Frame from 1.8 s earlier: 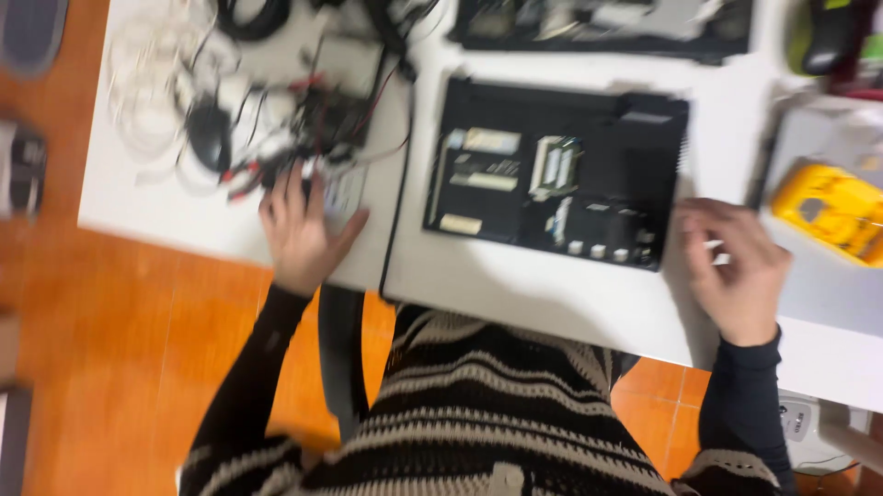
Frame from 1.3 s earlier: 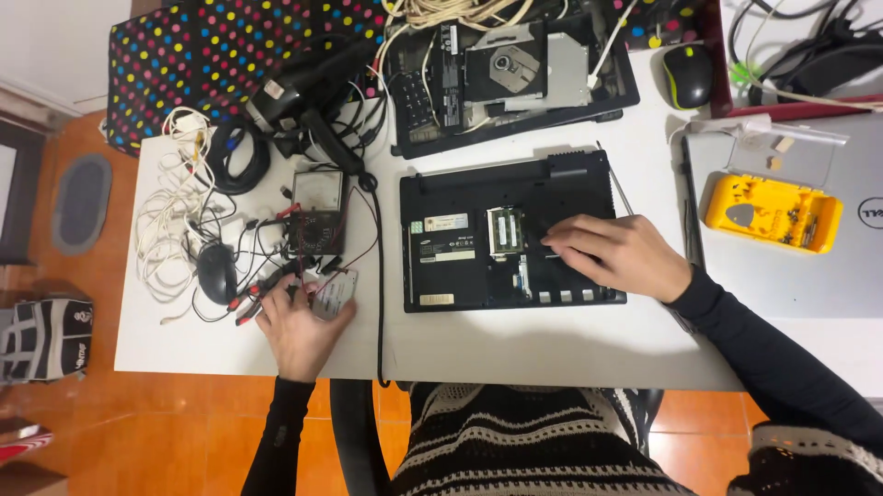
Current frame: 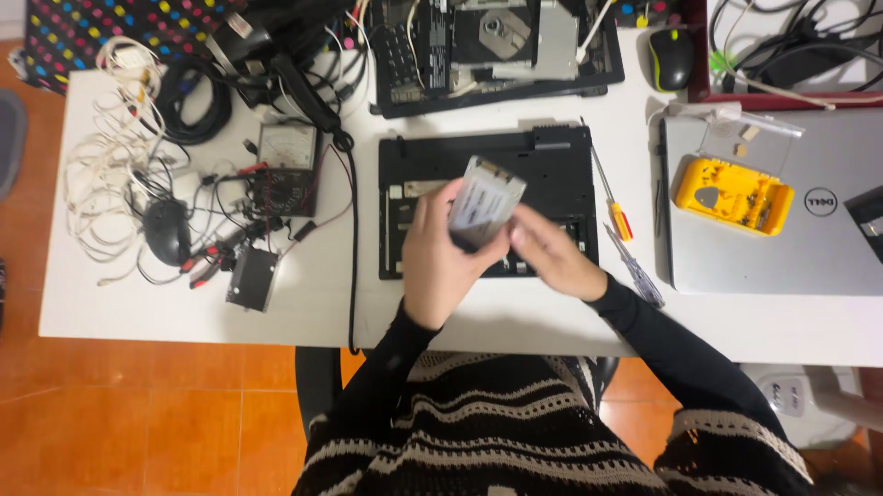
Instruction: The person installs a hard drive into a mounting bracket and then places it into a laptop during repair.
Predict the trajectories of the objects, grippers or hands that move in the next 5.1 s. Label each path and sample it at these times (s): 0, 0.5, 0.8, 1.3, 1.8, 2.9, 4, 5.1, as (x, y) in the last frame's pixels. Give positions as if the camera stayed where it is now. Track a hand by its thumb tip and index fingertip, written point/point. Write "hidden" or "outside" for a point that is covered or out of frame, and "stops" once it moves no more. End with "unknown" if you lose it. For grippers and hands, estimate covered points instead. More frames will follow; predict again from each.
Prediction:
silver-white 2.5-inch drive: (484, 203) (517, 200) (540, 175) (543, 174) (558, 159) (541, 156) (524, 152) (531, 148)
black drive mounting bracket: (252, 278) (252, 278) (256, 273) (251, 289) (305, 240) (475, 197) (482, 216) (483, 215)
left hand: (502, 231)/(460, 183) (462, 228)/(436, 193) (283, 270)/(215, 253) (276, 300)/(209, 290) (322, 270)/(303, 231) (452, 173)/(486, 153) (471, 185)/(511, 182) (471, 181)/(516, 185)
right hand: (511, 243)/(494, 210) (544, 200)/(515, 194) (564, 179)/(538, 174) (571, 175)/(545, 165) (581, 167)/(560, 150) (570, 176)/(582, 145) (552, 172)/(565, 140) (559, 170)/(573, 136)

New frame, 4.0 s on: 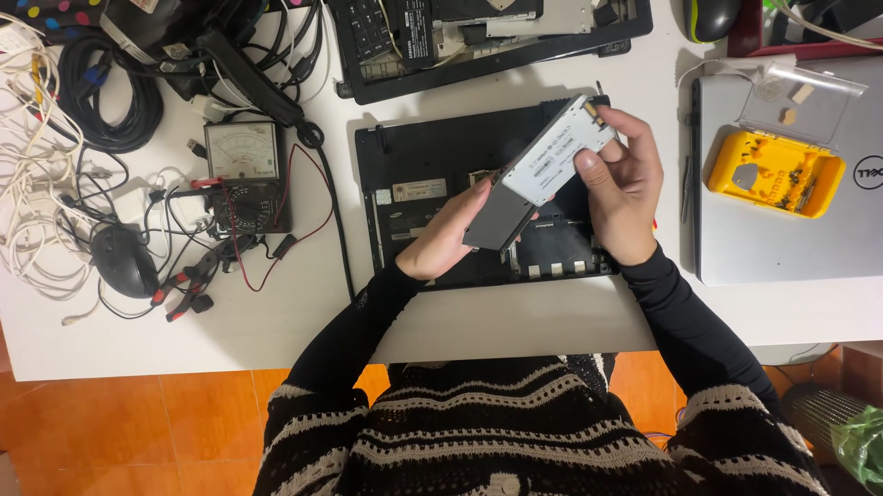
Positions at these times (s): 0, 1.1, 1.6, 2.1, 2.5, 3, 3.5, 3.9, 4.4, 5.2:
silver-white 2.5-inch drive: (557, 152) (564, 147) (543, 155) (500, 201) (495, 201) (502, 204) (515, 208) (499, 211) (462, 166) (505, 160)
black drive mounting bracket: (498, 216) (501, 216) (489, 215) (491, 210) (488, 207) (498, 206) (510, 211) (494, 215) (445, 181) (482, 180)
left hand: (483, 179)/(526, 165) (482, 173)/(533, 169) (471, 166)/(522, 155) (466, 167)/(517, 161) (463, 165)/(520, 161) (502, 199)/(514, 149) (513, 206)/(529, 183) (492, 197)/(518, 168) (446, 150)/(472, 111) (490, 148)/(524, 117)
right hand: (579, 157)/(595, 115) (588, 155)/(606, 110) (568, 158)/(578, 112) (522, 201)/(524, 159) (514, 202)/(518, 162) (517, 206)/(532, 157) (531, 202)/(533, 193) (527, 209)/(523, 187) (548, 204)/(544, 179) (329, 244)/(333, 246)

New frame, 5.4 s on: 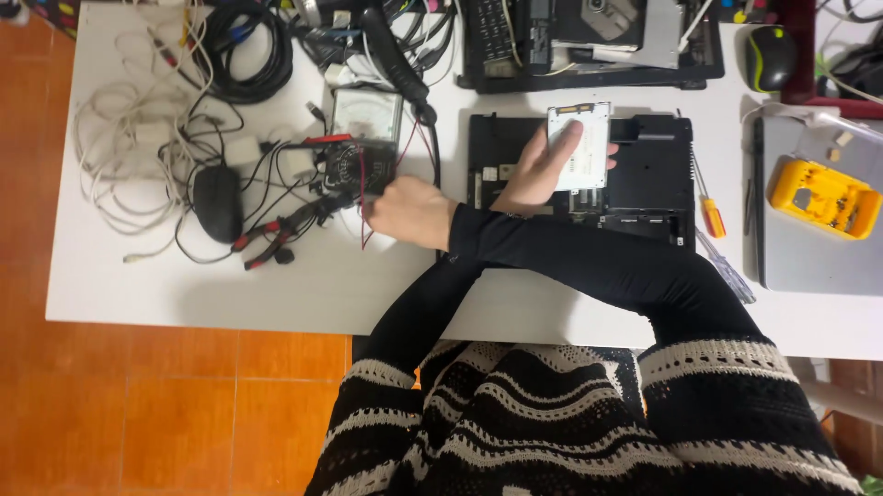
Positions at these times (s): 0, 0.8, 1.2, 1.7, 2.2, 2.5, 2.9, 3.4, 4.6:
small black SATA connector cable: hidden (581, 138) (655, 137) (652, 138) (645, 138) (650, 132) (649, 134) (651, 135) (644, 139)
left hand: (575, 126)/(595, 119) (574, 116)/(584, 77) (573, 107)/(585, 75) (575, 110)/(587, 80) (577, 113)/(590, 86) (585, 107)/(598, 78) (589, 108)/(601, 83) (593, 109)/(606, 85) (587, 124)/(605, 118)
right hand: (401, 220)/(400, 220) (586, 151)/(592, 129) (653, 146)/(667, 134) (650, 149)/(664, 137) (643, 150)/(658, 136) (648, 144)/(663, 129) (647, 146)/(661, 132) (647, 147)/(662, 133) (642, 150)/(652, 135)

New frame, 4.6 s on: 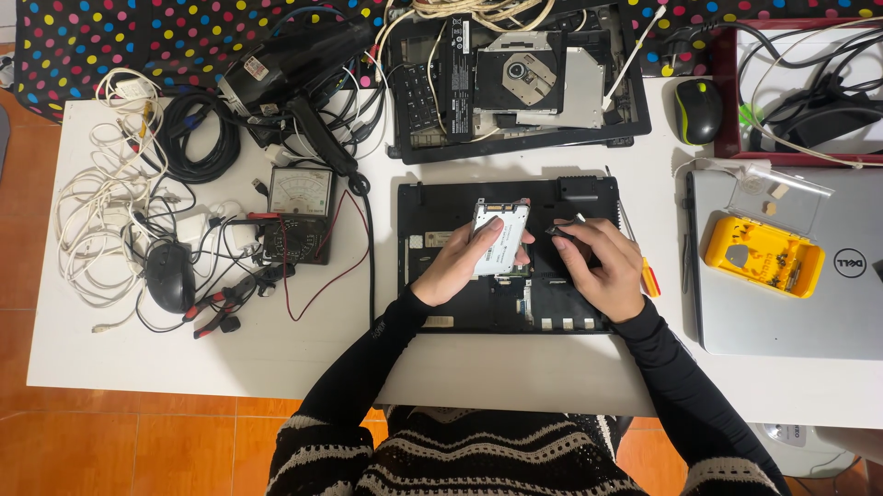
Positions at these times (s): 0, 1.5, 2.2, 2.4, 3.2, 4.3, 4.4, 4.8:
silver-white 2.5-inch drive: (499, 238) (498, 237) (494, 233) (499, 235) (520, 262) (519, 269) stops
black drive mounting bracket: (499, 238) (498, 237) (494, 233) (499, 235) (520, 262) (519, 269) stops
small black SATA connector cable: (557, 230) (555, 229) (557, 226) (565, 219) (562, 213) (531, 227) (531, 232) (528, 237)
left hand: (495, 222)/(522, 207) (495, 222)/(522, 219) (492, 216)/(520, 212) (493, 217)/(520, 215) (521, 244)/(544, 258) (520, 254)/(544, 257) (521, 255)/(543, 259) (520, 259)/(542, 266)
right hand: (558, 240)/(564, 227) (556, 240)/(564, 227) (558, 237)/(566, 224) (567, 231)/(573, 216) (572, 227)/(565, 208) (549, 241)/(542, 225) (549, 242)/(540, 227) (545, 249)/(538, 232)

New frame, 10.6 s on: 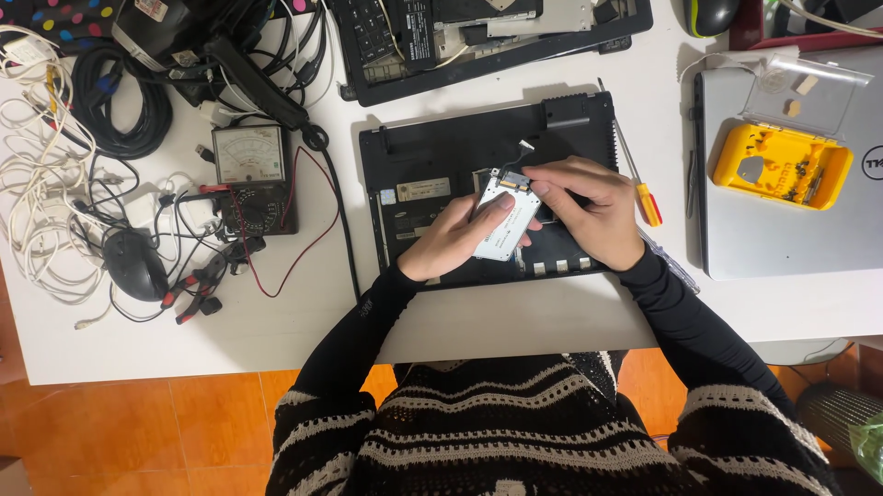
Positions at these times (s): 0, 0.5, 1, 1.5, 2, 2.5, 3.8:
small black SATA connector cable: (515, 176) (511, 178) (512, 171) (536, 162) (528, 207) (520, 172) (514, 188)
left hand: (506, 203)/(530, 200) (506, 208)/(526, 204) (488, 190)/(526, 209) (481, 182)/(528, 183) (515, 213)/(528, 206) (512, 206)/(519, 197) (517, 224)/(529, 214)
right hand: (536, 186)/(530, 170) (533, 189)/(526, 172) (535, 188)/(526, 171) (549, 176)/(531, 152) (540, 201)/(515, 193) (529, 195)/(524, 160) (531, 197)/(520, 177)

